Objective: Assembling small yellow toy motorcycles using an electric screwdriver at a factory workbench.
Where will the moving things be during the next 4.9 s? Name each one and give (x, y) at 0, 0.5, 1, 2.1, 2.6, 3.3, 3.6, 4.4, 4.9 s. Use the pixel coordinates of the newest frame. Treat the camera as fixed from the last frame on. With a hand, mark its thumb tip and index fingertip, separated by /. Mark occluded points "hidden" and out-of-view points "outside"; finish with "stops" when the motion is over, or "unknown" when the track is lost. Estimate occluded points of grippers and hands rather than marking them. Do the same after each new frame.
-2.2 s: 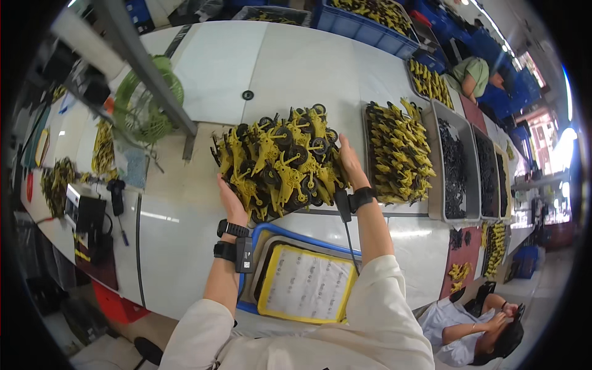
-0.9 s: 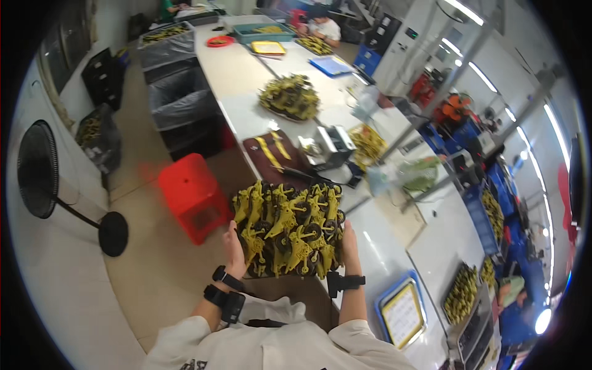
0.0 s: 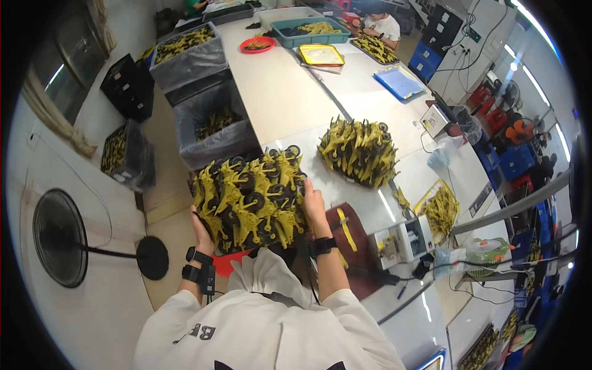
tray of yellow toy motorcycles: (250, 201) (256, 129) (286, 95) (337, 88) (337, 88) (337, 88) (337, 88) hidden hidden
stack of blue, metal and yellow trays: (432, 362) (432, 362) (432, 362) (432, 362) (432, 362) outside outside outside outside
left hand: (193, 207)/(209, 201) (211, 127)/(222, 129) (252, 85)/(261, 90) (293, 67)/(290, 62) (384, 292)/(398, 284) (408, 369)/(406, 363) outside outside/(413, 367) outside
right hand: (309, 180)/(306, 197) (290, 128)/(293, 143) (321, 100)/(319, 110) (327, 248)/(325, 246) outside outside outside outside outside

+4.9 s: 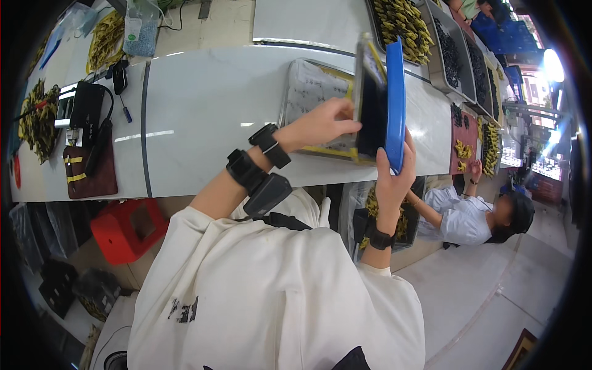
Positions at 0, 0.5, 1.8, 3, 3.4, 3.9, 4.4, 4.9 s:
tray of yellow toy motorcycles: (402, 30) (402, 30) (402, 30) (402, 30) (402, 30) (396, 25) (393, 22) (385, 22)
stack of blue, metal and yellow trays: (396, 105) (384, 104) (380, 104) (360, 121) stops
paper-lined metal tray: (319, 97) (327, 111) (359, 94) hidden hidden hidden hidden hidden
empty steel tray: hidden hidden (316, 103) (132, 151) (148, 143) (157, 153) (157, 160) (153, 159)
left hand: (357, 127)/(352, 122) (289, 119)/(287, 112) (358, 130)/(362, 111) (102, 203)/(107, 184) (124, 209)/(129, 197) (128, 226)/(135, 216) (121, 206)/(130, 199) (119, 202)/(128, 194)
right hand: (383, 149)/(396, 138) (361, 145)/(378, 140) (351, 165)/(374, 137) (315, 151)/(322, 142) (400, 72)/(396, 71) (396, 62)/(392, 59) (375, 50)/(372, 46) (360, 52)/(356, 44)

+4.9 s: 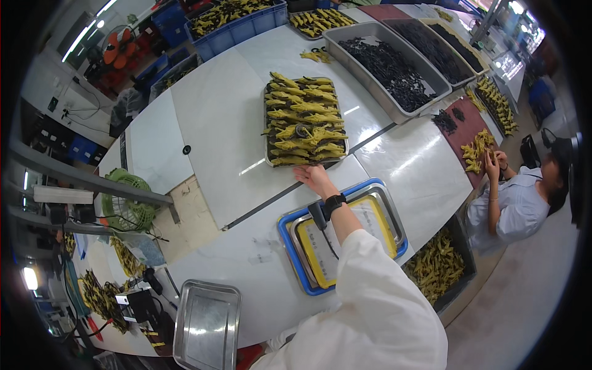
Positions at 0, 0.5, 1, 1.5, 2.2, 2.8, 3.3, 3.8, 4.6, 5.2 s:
tray of yellow toy motorcycles: (304, 120) (305, 120) (304, 122) (304, 128) (286, 142) (247, 213) outside outside (89, 337) (69, 288)
empty steel tray: (207, 327) (209, 327) (216, 328) (225, 334) (231, 339) (226, 351) outside outside (141, 364) (124, 345)
left hand: (193, 361)/(198, 354) (200, 365)/(205, 358) outside outside outside outside outside outside outside (130, 369)/(131, 364)
right hand: (307, 168)/(301, 160) (364, 147)/(364, 141) (340, 118)/(339, 119) (338, 133)/(333, 132) (323, 159)/(313, 151) (316, 191)/(312, 188) (283, 362)/(264, 348) outside (110, 336)/(105, 328) (94, 291)/(92, 283)

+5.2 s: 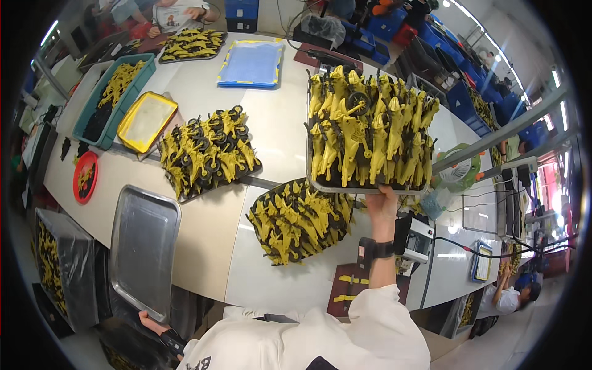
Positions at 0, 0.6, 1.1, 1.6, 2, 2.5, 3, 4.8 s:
tray of yellow toy motorcycles: (370, 131) (342, 133) (348, 139) (337, 137) (311, 133) (300, 134) (299, 136) (302, 142)
empty steel tray: (144, 253) (165, 282) (209, 238) stops
clear bag of bluish screws: (370, 113) (370, 113) (370, 113) (370, 113) (370, 113) (370, 113) (370, 113) (409, 125)
left hand: (145, 311)/(148, 300) (167, 315)/(171, 314) (215, 148)/(216, 139) (280, 124)/(296, 131) (242, 143)/(257, 143) (232, 148)/(245, 148) (240, 144)/(254, 144) (252, 142)/(265, 144)
right hand: (381, 187)/(383, 173) (373, 178)/(373, 170) (366, 177)/(366, 174) (354, 180)/(354, 170) (336, 169)/(331, 160) (329, 165)/(323, 157) (324, 163)/(317, 159) (422, 116)/(426, 118)

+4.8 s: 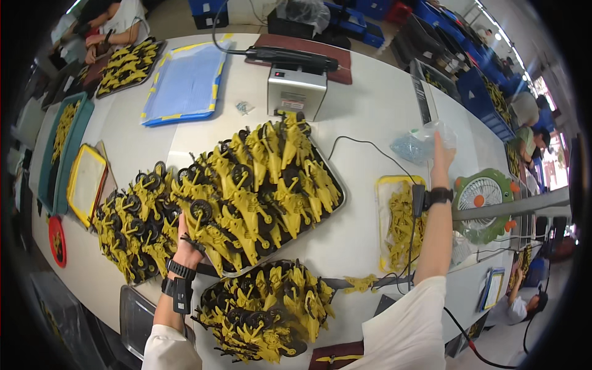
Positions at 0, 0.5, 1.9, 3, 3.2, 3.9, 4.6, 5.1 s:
tray of yellow toy motorcycles: (259, 192) (292, 191) (293, 210) stops
small packet of screws: (244, 107) (244, 107) (246, 105) (241, 109) (242, 110) (241, 111) (242, 110) (219, 98)
left hand: (183, 211)/(203, 207) (220, 181)/(240, 188) (249, 112)/(247, 98) (243, 117)/(246, 105) (241, 116)/(244, 104) (237, 117)/(238, 107) (240, 115)/(239, 106) (222, 91)/(226, 94)
right hand: (439, 132)/(444, 133) (367, 176)/(369, 189) (412, 247)/(411, 245) (415, 246)/(415, 246) (413, 247)/(413, 246) (401, 254)/(405, 251) (401, 255)/(405, 251) (415, 251)/(419, 244)

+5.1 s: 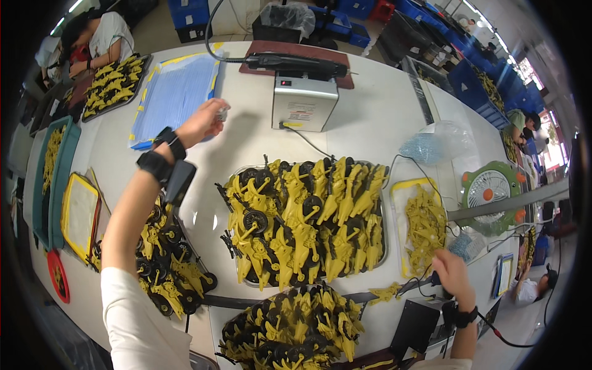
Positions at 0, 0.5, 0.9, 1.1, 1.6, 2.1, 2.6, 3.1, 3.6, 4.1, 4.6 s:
tray heaped with yellow toy motorcycles: (292, 328) (292, 328) (292, 328) (292, 328) (292, 328) (292, 328) (292, 328) (283, 335) (275, 358) outside outside
small packet of screws: (221, 115) (366, 234) (378, 140) (384, 124) (357, 130) hidden hidden hidden hidden hidden hidden
loose yellow plastic part: (384, 292) (384, 292) (384, 292) (384, 292) (384, 292) (384, 292) (384, 292) (384, 292) (384, 292) (428, 276) (480, 249)
left hand: (224, 106)/(229, 110) (356, 222)/(353, 205) (215, 319)/(267, 305) (140, 369)/(173, 369) outside outside/(205, 357) (219, 359)/(232, 342) (212, 356)/(223, 336) outside/(207, 348) outside/(216, 368) outside/(218, 363)
right hand: (439, 259)/(442, 251) (355, 258)/(357, 205) (382, 149)/(373, 127) (380, 127)/(377, 114) (356, 126)/(364, 109) (458, 340)/(473, 308) (389, 323)/(378, 306) (367, 341)/(358, 323) (383, 334)/(399, 314) (389, 286)/(390, 277) (476, 244)/(499, 233)

